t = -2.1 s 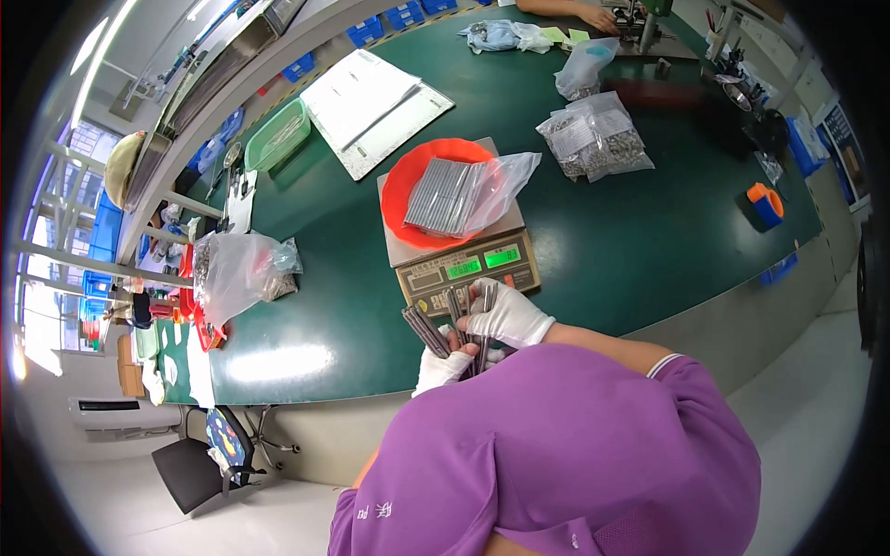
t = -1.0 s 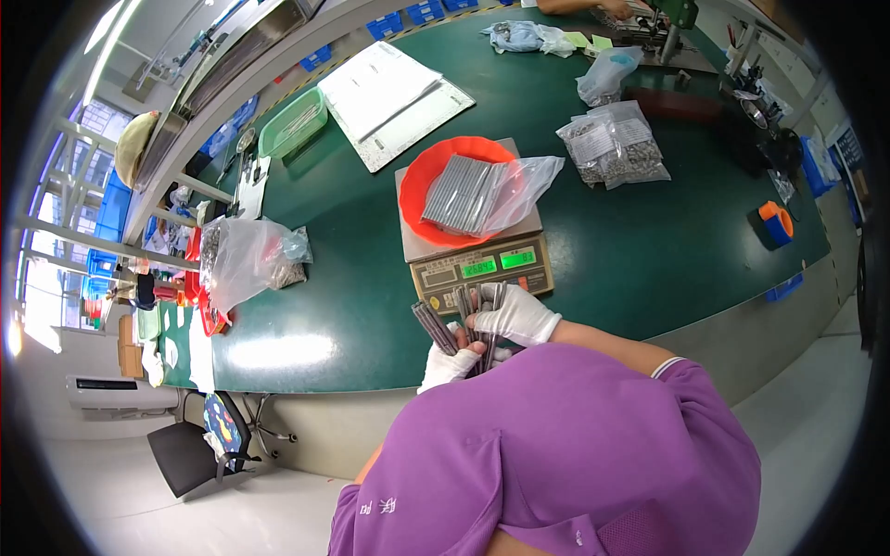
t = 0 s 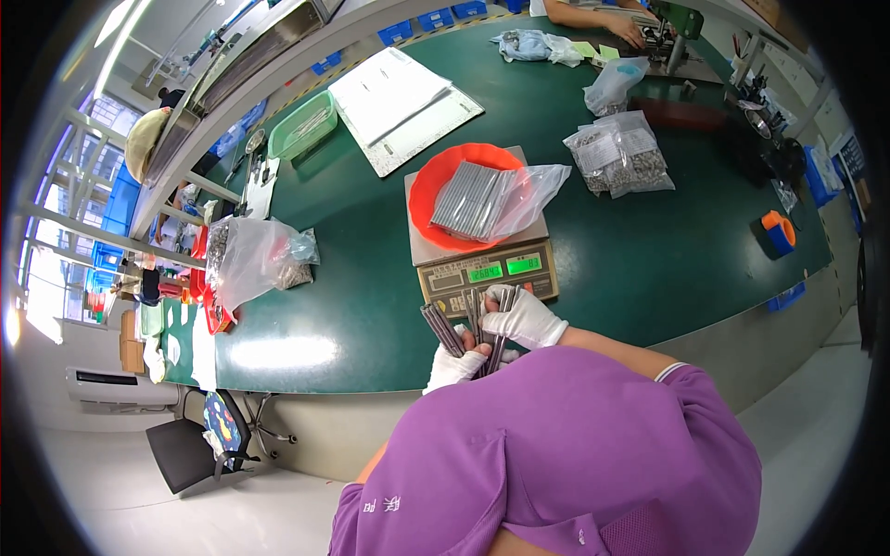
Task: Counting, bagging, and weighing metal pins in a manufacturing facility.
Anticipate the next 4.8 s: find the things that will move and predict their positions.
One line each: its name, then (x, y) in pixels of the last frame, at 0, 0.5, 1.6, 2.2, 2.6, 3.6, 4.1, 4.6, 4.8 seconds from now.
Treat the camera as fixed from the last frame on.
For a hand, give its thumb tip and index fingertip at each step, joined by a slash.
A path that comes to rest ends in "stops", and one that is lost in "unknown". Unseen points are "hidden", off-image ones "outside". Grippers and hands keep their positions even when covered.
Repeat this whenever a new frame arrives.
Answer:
clear plastic bag of long metal pins: (492, 202) (492, 202) (492, 202) (492, 202) (492, 202) (486, 202) (474, 196) (503, 198) (476, 188)
large bundle of metal pins: (498, 328) (498, 328) (520, 301) (613, 259) (622, 250) (557, 219) (543, 202) (510, 185) (527, 199)
small bunch of metal pins: (444, 331) (443, 327) hidden (471, 228) (495, 193) (537, 209) (527, 187) (494, 158) (512, 178)
left hand: (489, 345)/(467, 349) (484, 335)/(467, 344) (490, 350)/(492, 344) (495, 232)/(482, 232) (507, 210)/(485, 202) (531, 230)/(521, 199) (515, 209)/(514, 180) (484, 179)/(486, 161) (500, 200)/(499, 181)
right hand: (480, 321)/(494, 317) (485, 307)/(487, 299) (544, 252)/(533, 267) (595, 257)/(604, 256) (604, 244)/(609, 245) (518, 212)/(516, 212) (504, 195)/(501, 192) (470, 166)/(467, 169) (490, 192)/(492, 194)

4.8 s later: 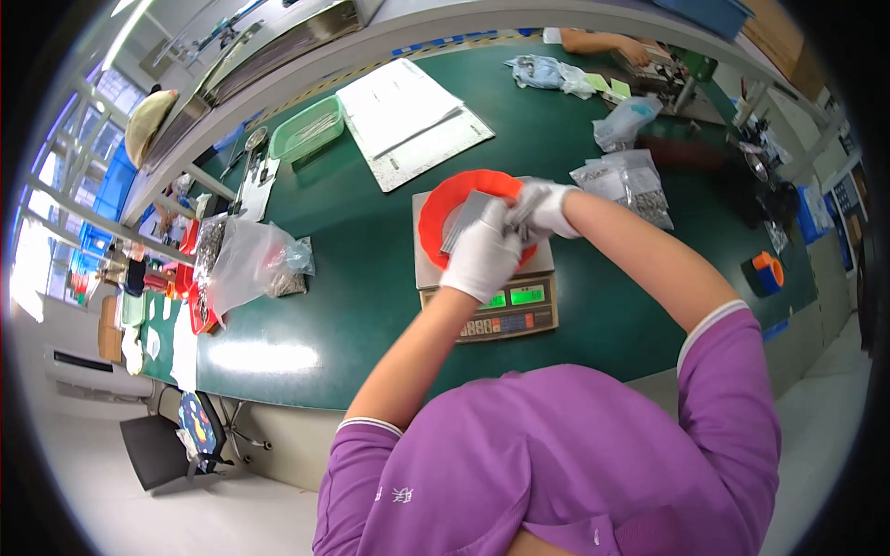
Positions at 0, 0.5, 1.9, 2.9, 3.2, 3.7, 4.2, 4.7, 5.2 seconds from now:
clear plastic bag of long metal pins: (480, 217) (491, 234) stops
large bundle of metal pins: (528, 231) hidden hidden hidden hidden hidden hidden hidden (583, 225)
small bunch of metal pins: (520, 211) (559, 241) (579, 266) (526, 313) (537, 313) (535, 313) (537, 313) (522, 314) (474, 309)
left hand: (506, 232)/(507, 213) (545, 264)/(539, 232) (556, 283)/(561, 252) (526, 322)/(524, 309) (532, 327)/(528, 300) (533, 327)/(527, 299) (535, 326)/(535, 299) (524, 330)/(529, 307) (489, 323)/(500, 316)
right hand: (492, 222)/(494, 224) (529, 249)/(520, 245) (527, 271)/(509, 256) (530, 267)/(509, 256) (525, 274)/(504, 257) (523, 273)/(512, 262) (533, 267)/(533, 263) (541, 264)/(526, 266) (594, 205)/(587, 204)

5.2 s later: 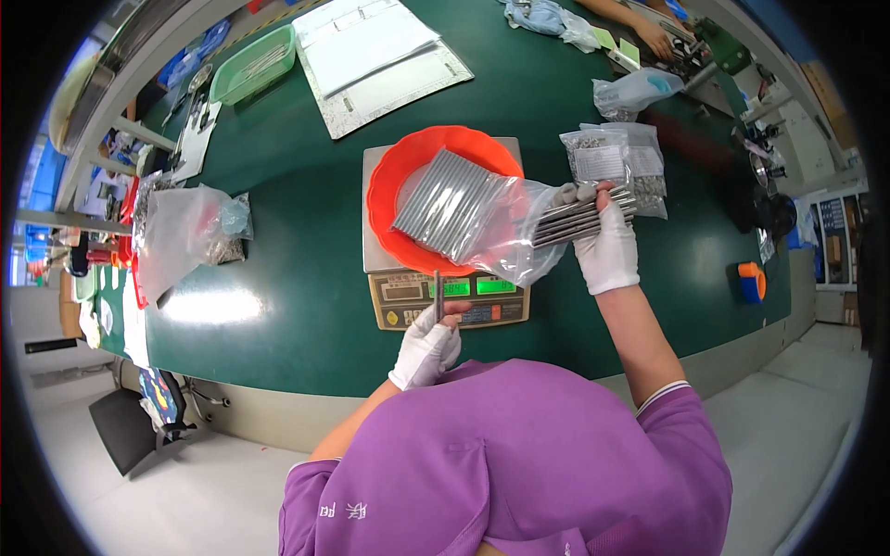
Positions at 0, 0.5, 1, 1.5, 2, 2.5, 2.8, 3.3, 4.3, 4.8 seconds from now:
large bundle of metal pins: (584, 215) (619, 274) (595, 279) (537, 318) (526, 333) (525, 351) (537, 344) (592, 282) (549, 246) (529, 237)
small bunch of metal pins: (438, 297) (430, 303) (435, 313) (477, 308) (483, 332) (532, 300) (545, 284) (553, 306) (566, 322) (560, 302)
left hand: (455, 317)/(467, 307) (445, 321)/(456, 324) (451, 332)/(461, 335) (484, 326)/(485, 330) (487, 355)/(485, 354) (504, 301)/(521, 267) (507, 288)/(509, 277) (512, 303)/(512, 299) (527, 308)/(529, 302) (530, 296)/(518, 289)
right hand: (602, 195)/(594, 192) (617, 264)/(621, 262) (611, 263)/(610, 263) (561, 285)/(554, 287) (540, 300)/(532, 299) (522, 333)/(512, 341) (538, 322)/(530, 328) (567, 284)/(572, 289) (520, 231)/(514, 213) (537, 256)/(521, 206)

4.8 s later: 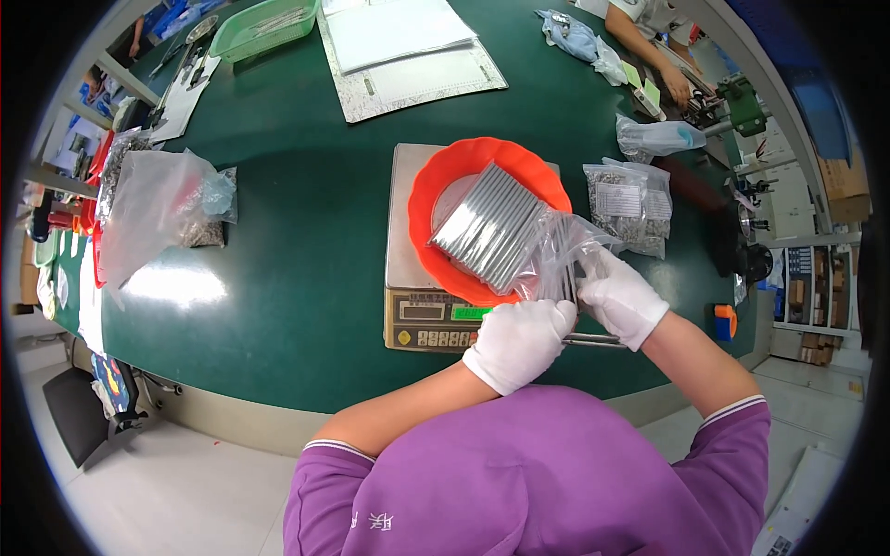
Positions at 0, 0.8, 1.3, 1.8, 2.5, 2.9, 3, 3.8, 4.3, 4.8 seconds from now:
clear plastic bag of long metal pins: (517, 236) (516, 240) (508, 235) (504, 227) (498, 224) (493, 225) (492, 222) (486, 222) (483, 222) (518, 238)
large bundle of metal pins: (567, 271) hidden hidden hidden hidden hidden hidden hidden hidden (584, 254)
small bunch of metal pins: (591, 339) (591, 327) (544, 307) (521, 298) (523, 284) (516, 294) (514, 295) (522, 295) (475, 326) (404, 346)
left hand: (560, 329)/(552, 322) (556, 323)/(551, 319) (512, 317)/(510, 299) (504, 310)/(501, 297) (498, 300)/(495, 293) (491, 300)/(487, 297) (491, 298)/(488, 296) (494, 301)/(493, 299) (454, 330)/(467, 289) (410, 364)/(404, 338)
right hand: (576, 292)/(560, 237) (556, 300)/(555, 284) (581, 275)/(576, 265) (578, 235)/(582, 239) (539, 258)/(539, 257) (521, 271)/(518, 269) (512, 273)/(506, 271) (503, 265)/(497, 259) (516, 273)/(514, 265) (560, 267)/(560, 252)

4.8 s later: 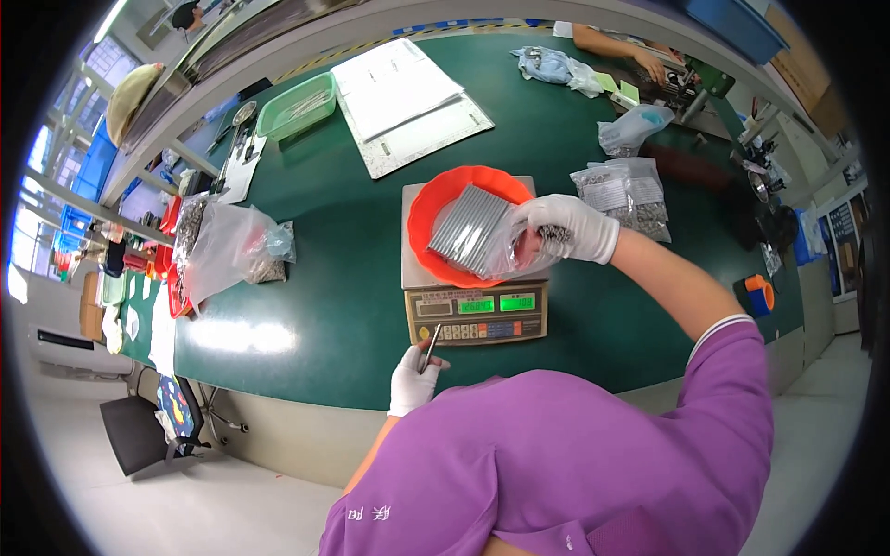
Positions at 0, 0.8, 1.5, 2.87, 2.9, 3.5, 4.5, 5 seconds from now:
clear plastic bag of long metal pins: (489, 234) (477, 232) (475, 234) (484, 238) (486, 237) (508, 236) (507, 236) (499, 229)
large bundle of metal pins: (551, 236) (508, 274) (517, 264) (582, 230) (587, 227) (646, 245) (604, 289) (603, 251)
small bunch of metal pins: (430, 347) (437, 348) (427, 346) (416, 349) (415, 346) (521, 321) (522, 304) (557, 297)
left hand: (435, 362)/(430, 342) (444, 363)/(443, 348) (437, 359)/(436, 346) (426, 360)/(426, 349) (426, 360)/(426, 350) (499, 320)/(510, 307) (487, 309)/(520, 268) (519, 305)/(521, 299)
right hand: (534, 252)/(528, 238) (499, 266)/(496, 268) (513, 255)/(508, 259) (558, 231)/(563, 224) (562, 225)/(567, 219) (654, 225)/(657, 222) (592, 283)/(592, 282) (602, 255)/(602, 250)

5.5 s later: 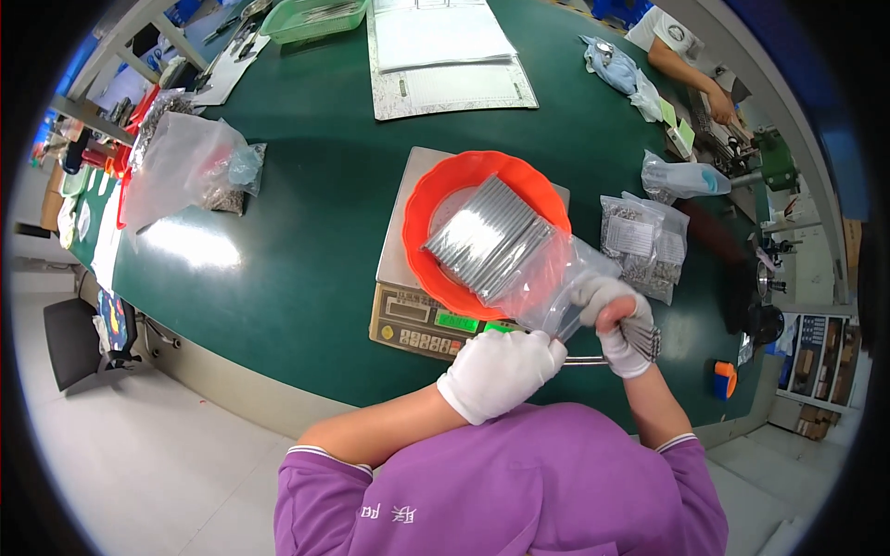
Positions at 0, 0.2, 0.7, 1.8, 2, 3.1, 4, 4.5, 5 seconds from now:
clear plastic bag of long metal pins: (512, 254) (510, 253) (506, 250) (520, 216) (521, 197) (496, 236) stops
large bundle of metal pins: (623, 325) (600, 335) (558, 311) hidden hidden hidden hidden hidden hidden
small bunch of metal pins: (584, 361) (582, 372) (585, 357) (480, 236) (464, 152) (434, 225) (354, 351) (347, 369) (334, 357)
left hand: (533, 357)/(533, 352) (536, 357)/(538, 353) (534, 346)/(538, 339) (461, 246)/(463, 240) (437, 181)/(427, 175) (439, 248)/(436, 223) (351, 336)/(362, 335) (348, 364)/(360, 365) (340, 361)/(349, 362)
right hand: (608, 323)/(610, 317) (586, 314)/(583, 319) (552, 278)/(550, 272) (588, 178)/(592, 175) (594, 138)/(601, 135) (555, 212)/(539, 188) (655, 351)/(659, 341) (649, 324)/(651, 308) (571, 265)/(562, 225)

